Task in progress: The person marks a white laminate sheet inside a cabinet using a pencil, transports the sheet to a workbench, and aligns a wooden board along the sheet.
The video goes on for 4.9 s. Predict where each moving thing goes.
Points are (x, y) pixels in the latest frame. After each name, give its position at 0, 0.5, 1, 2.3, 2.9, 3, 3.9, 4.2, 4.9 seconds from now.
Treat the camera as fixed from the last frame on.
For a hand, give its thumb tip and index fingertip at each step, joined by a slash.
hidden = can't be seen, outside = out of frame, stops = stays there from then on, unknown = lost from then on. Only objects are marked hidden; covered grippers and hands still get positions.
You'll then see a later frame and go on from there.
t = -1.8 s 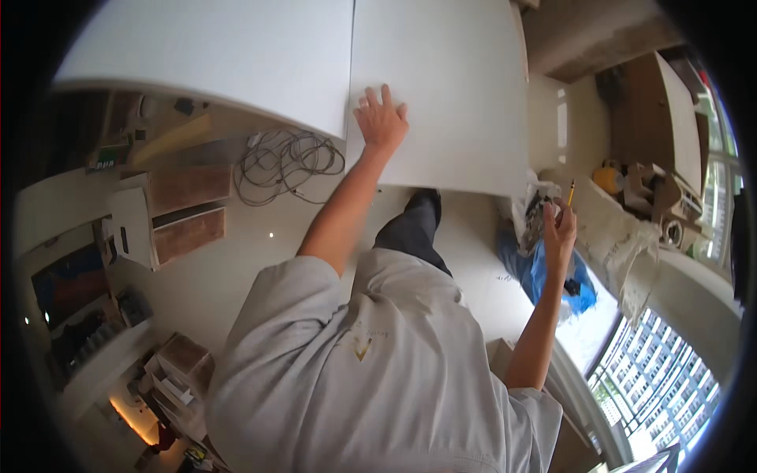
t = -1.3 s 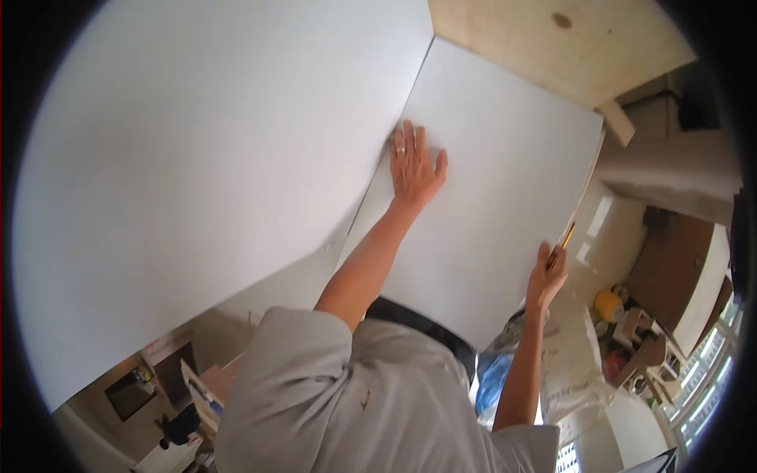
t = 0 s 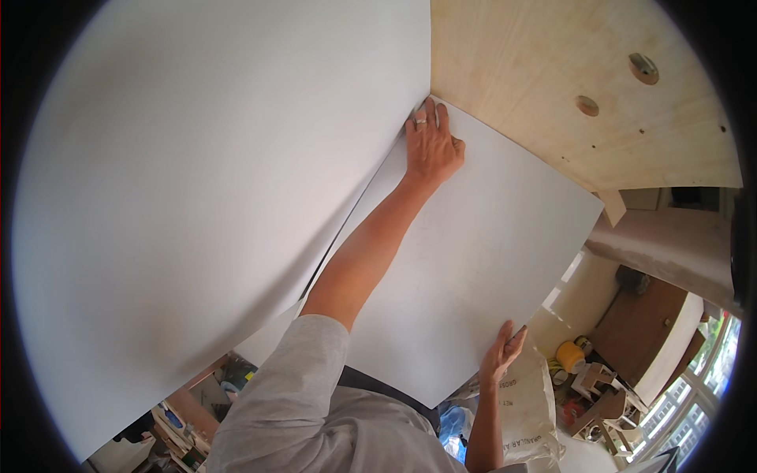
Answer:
white laminate sheet: (461, 242) (448, 249) (437, 258) (448, 247) (449, 248) (449, 246) (455, 251) (451, 241) (455, 246)
yellow pencil: (516, 335) (524, 324) (521, 326) (517, 318) (513, 327) (513, 325) (500, 176) (513, 179) (502, 172)
left hand: (448, 135)/(439, 103) (411, 219)/(397, 189) (402, 250)/(374, 221) (403, 251)/(375, 218) (462, 141)/(440, 105) (460, 138)/(439, 101) (462, 141)/(442, 102) (457, 136)/(438, 100) (464, 133)/(442, 100)
right hand: (509, 322)/(516, 315) (513, 311)/(513, 309) (516, 310)/(510, 312) (509, 310)/(518, 301) (504, 314)/(506, 301) (503, 313)/(507, 300) (522, 195)/(517, 178) (531, 194)/(530, 187) (518, 189)/(516, 178)

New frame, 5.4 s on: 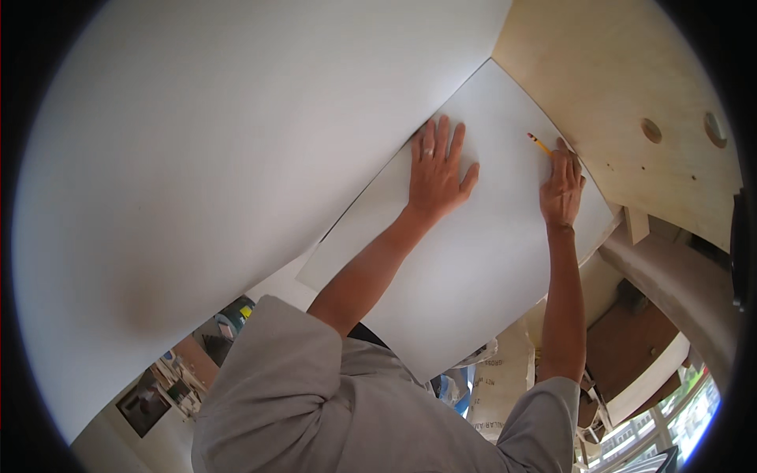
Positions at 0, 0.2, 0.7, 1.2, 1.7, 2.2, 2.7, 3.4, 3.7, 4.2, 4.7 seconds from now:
white laminate sheet: (467, 225) (463, 230) (459, 237) (460, 233) (464, 219) (461, 219) (475, 215) (478, 214) (477, 211) (471, 205) (450, 233)
yellow pencil: (543, 147) (541, 141) (548, 138) (545, 132) (496, 109) (476, 100) (472, 100) (455, 98) (462, 101) (463, 97) (476, 90)
left hand: (473, 164)/(456, 124) (422, 220)/(389, 185) (399, 244)/(361, 213) (399, 261)/(362, 209) (390, 271)/(362, 216) (390, 273)/(362, 217) (388, 276)/(358, 218) (381, 277)/(351, 218) (384, 272)/(351, 215) (393, 268)/(358, 213) (404, 262)/(363, 209)
right hand: (557, 164)/(552, 150) (557, 161)/(553, 147) (560, 153)/(557, 139) (557, 152)/(559, 125) (517, 122)/(513, 107) (486, 100)/(479, 76) (480, 98)/(479, 75) (469, 100)/(471, 76) (472, 98)/(476, 74) (472, 95)/(478, 69) (481, 88)/(478, 66)

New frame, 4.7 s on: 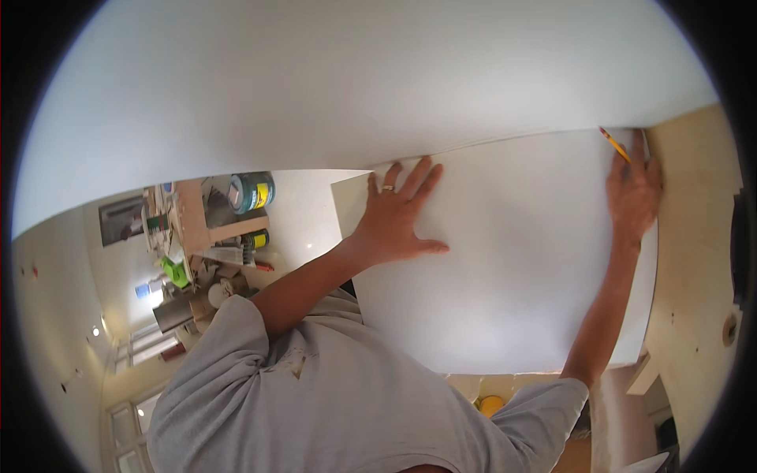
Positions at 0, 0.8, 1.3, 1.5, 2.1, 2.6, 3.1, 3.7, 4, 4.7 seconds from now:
white laminate sheet: (503, 254) (523, 250) (538, 253) (540, 258) (540, 254) (541, 256) (544, 257) (532, 265) (538, 271) (539, 266)
yellow pencil: (617, 147) (617, 144) (610, 147) (621, 145) (633, 166) (652, 192) (630, 339) (632, 339) (620, 358) (610, 354)
left hand: (440, 246)/(438, 167) (462, 236)/(457, 163) (589, 204)/(611, 159) (594, 196)/(614, 155) (621, 187)/(641, 159) (613, 192)/(640, 160) (620, 197)/(643, 156) (620, 210)/(645, 178) stops
right hand: (623, 149)/(635, 128) (623, 150)/(639, 131) (616, 148)/(640, 141) (622, 150)/(646, 148) (631, 173)/(648, 160) (645, 182)/(659, 179) (631, 335)/(633, 328) (638, 342)/(637, 334) (618, 350)/(610, 346) (610, 338)/(597, 343)

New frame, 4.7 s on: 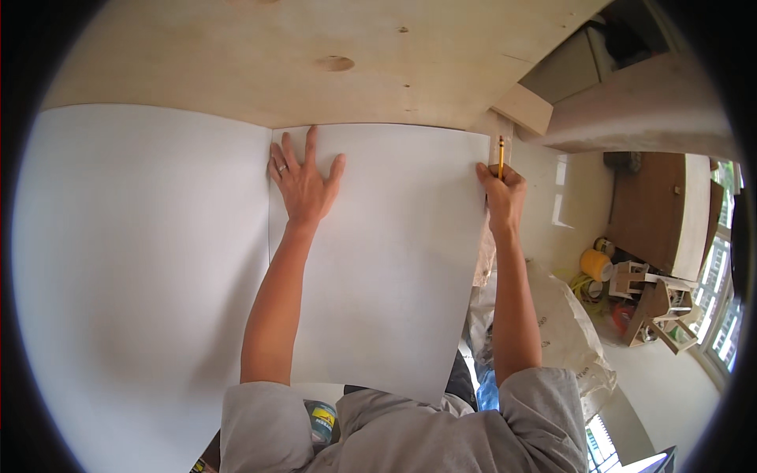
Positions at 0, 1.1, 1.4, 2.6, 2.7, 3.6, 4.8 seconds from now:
yellow pencil: (500, 162) (512, 164) (516, 162) (518, 170) (518, 171) (515, 170) (500, 172)
left hand: (342, 156)/(315, 125) (350, 153)/(318, 123) (354, 153)/(320, 123) (347, 282)/(310, 255) (346, 290)/(308, 264) (348, 336)/(310, 314) (333, 148)/(297, 122)
right hand: (481, 163)/(485, 179) (491, 162)/(493, 176) (497, 162)/(498, 174) (489, 166)/(505, 154) (490, 165)/(506, 154) (487, 166)/(500, 156) (488, 168)/(500, 140)

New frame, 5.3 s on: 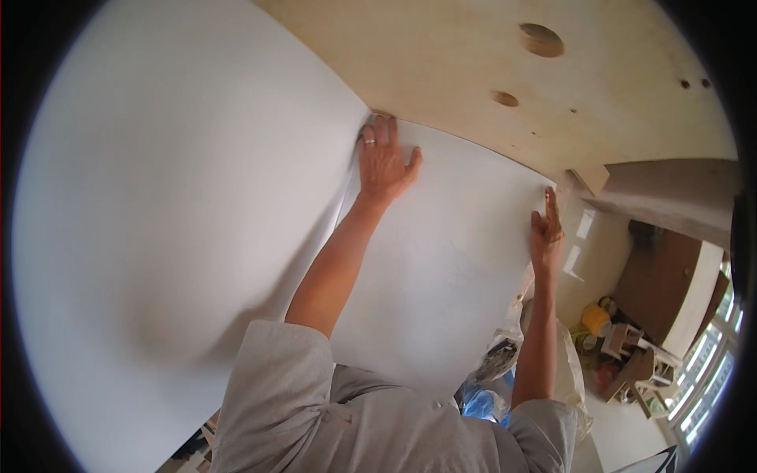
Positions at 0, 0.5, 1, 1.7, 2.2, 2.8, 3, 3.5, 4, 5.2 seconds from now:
yellow pencil: (549, 209) (521, 193) (510, 192) (496, 171) (472, 175) (400, 125) (396, 119) (385, 111) stops
left hand: (415, 147)/(391, 114) (412, 148)/(386, 115) (422, 155)/(405, 117) (436, 163)/(412, 118) stops
right hand: (535, 212)/(547, 184) (522, 201)/(527, 165) (517, 201)/(527, 163) (496, 183)/(490, 175) (466, 195)/(462, 174) (442, 131)/(421, 122) (424, 116)/(420, 116) (412, 118)/(414, 116) stops

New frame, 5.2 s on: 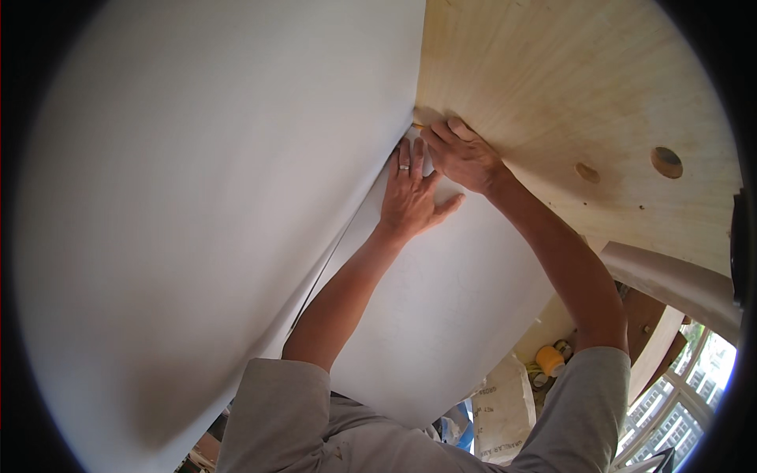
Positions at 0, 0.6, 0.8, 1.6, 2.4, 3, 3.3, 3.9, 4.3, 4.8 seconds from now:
white laminate sheet: (432, 284) (429, 286) (429, 288) (430, 275) (430, 314) (435, 315) (405, 279) (410, 284) (421, 275) (420, 278)
yellow pencil: (421, 127) (420, 129) (426, 133) (458, 149) hidden hidden hidden (482, 169) (496, 179) (510, 184)
left hand: (461, 194)/(443, 148) (460, 193)/(439, 155) (459, 194)/(442, 155) (456, 193)/(456, 163) (491, 232)/(484, 180) (499, 244)/(521, 218) (504, 251)/(519, 220) (493, 254)/(521, 212) (499, 259)/(521, 214) (508, 250)/(525, 223)
right hand: (448, 143)/(450, 142) (447, 146)/(448, 146) (455, 151)/(457, 150) (487, 169)/(489, 167) (488, 158)/(488, 149) (485, 161)/(487, 157) (491, 171)/(491, 163) (501, 182)/(502, 174) (518, 199)/(523, 202) (534, 206)/(535, 204)

